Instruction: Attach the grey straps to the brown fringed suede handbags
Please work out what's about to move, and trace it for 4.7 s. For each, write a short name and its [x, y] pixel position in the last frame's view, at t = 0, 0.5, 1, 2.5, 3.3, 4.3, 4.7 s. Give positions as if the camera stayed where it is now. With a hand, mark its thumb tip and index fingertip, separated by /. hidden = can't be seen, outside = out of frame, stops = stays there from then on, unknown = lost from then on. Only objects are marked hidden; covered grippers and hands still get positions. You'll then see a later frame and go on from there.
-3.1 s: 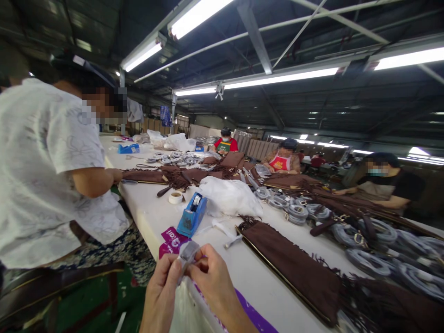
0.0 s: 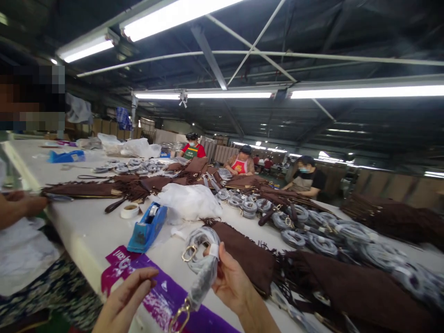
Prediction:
coiled grey strap with gold clasps: [202, 252] [209, 261] [209, 261] [208, 249] [218, 252] [214, 251] [213, 251]
right hand: [219, 241]/[209, 252] [247, 283]/[242, 284] outside [263, 281]/[266, 291] [257, 278]/[260, 285] [257, 288]/[255, 297] [260, 286]/[254, 292]

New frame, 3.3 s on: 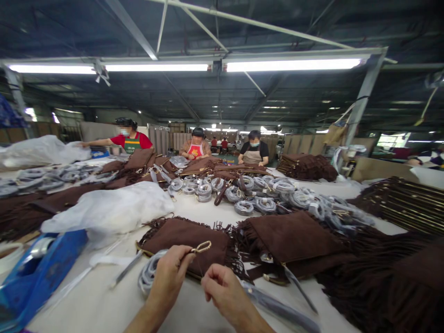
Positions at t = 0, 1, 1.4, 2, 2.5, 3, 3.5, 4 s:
coiled grey strap with gold clasps: [153, 273] [146, 275] [145, 275] [146, 275] [149, 275] [155, 284] [195, 302] [226, 308]
brown fringed suede handbag: [190, 242] [190, 242] [190, 242] [190, 242] [190, 242] [190, 242] [199, 260] [195, 256]
left hand: [192, 254]/[194, 255] [187, 250]/[189, 255] [187, 252]/[190, 255] [185, 252]/[189, 250] [190, 261]/[200, 253] [219, 281]/[237, 273] [170, 254]/[179, 253] [174, 260]/[195, 235]
right hand: [204, 282]/[206, 291] [191, 315]/[190, 327] [194, 310]/[191, 317] [197, 303]/[195, 310] [194, 291]/[195, 301] [214, 269]/[214, 290] [242, 264]/[242, 281] [259, 269]/[262, 287]

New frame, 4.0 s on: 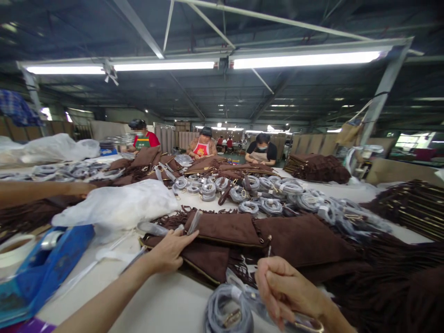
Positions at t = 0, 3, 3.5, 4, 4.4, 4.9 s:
coiled grey strap with gold clasps: [228, 313] [214, 300] stops
brown fringed suede handbag: [198, 256] [197, 244] [193, 246] [193, 247] [192, 246] [194, 241]
right hand: [263, 274]/[266, 294] [234, 252]/[232, 263] [239, 257]/[235, 260] [242, 257]/[239, 259] [239, 256]/[236, 260] [239, 255]/[231, 253]

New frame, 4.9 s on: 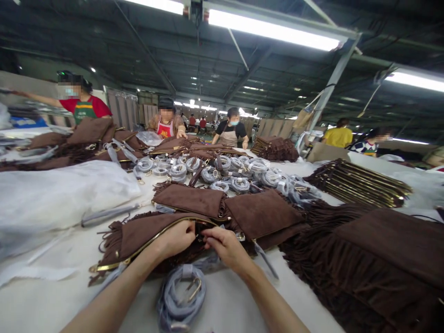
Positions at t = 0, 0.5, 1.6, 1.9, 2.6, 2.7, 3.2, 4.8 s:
coiled grey strap with gold clasps: [182, 295] [182, 295] [182, 295] [182, 295] [182, 295] [174, 303] [151, 303] hidden
brown fringed suede handbag: [154, 235] [151, 233] [151, 233] [152, 234] [153, 237] [149, 240] [167, 237] [148, 261]
left hand: [192, 235]/[194, 240] [199, 226]/[200, 231] [205, 229]/[204, 233] [205, 231]/[203, 236] [200, 244]/[207, 244] [181, 252]/[198, 245] [152, 238]/[156, 245] outside
right hand: [208, 238]/[199, 239] [207, 233]/[205, 234] [209, 229]/[205, 230] [209, 231]/[204, 235] [190, 275]/[191, 275] outside/[183, 319] [163, 331]/outside [216, 277]/[212, 279]

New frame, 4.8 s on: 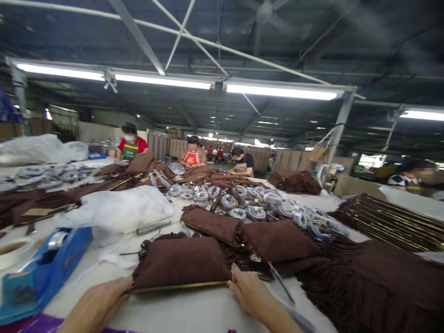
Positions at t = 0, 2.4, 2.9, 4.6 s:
brown fringed suede handbag: [183, 263] [265, 233] stops
brown fringed suede handbag: [212, 225] [198, 228] [185, 256] [187, 252]
left hand: [120, 295]/[129, 297] [137, 274]/[143, 262] [140, 295]/[162, 271] [88, 275]/[89, 287]
right hand: [236, 284]/[232, 287] [201, 240]/[198, 243] [186, 285]/[187, 288] [171, 291]/[167, 300]

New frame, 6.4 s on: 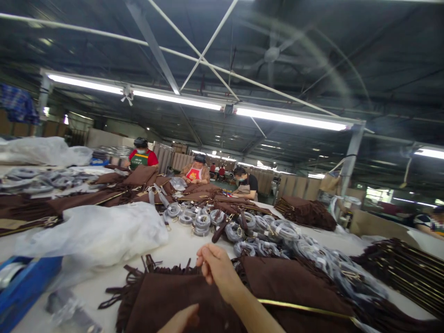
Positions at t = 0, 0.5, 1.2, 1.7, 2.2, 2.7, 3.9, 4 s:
brown fringed suede handbag: [182, 301] [182, 301] [182, 301] [182, 301] [182, 301] [182, 301] [196, 308] [193, 307]
coiled grey strap with gold clasps: [201, 224] [200, 225] outside outside outside outside outside outside
right hand: [204, 250]/[195, 259] [185, 233]/[189, 231] [212, 245]/[213, 260] [246, 329]/outside outside outside outside outside

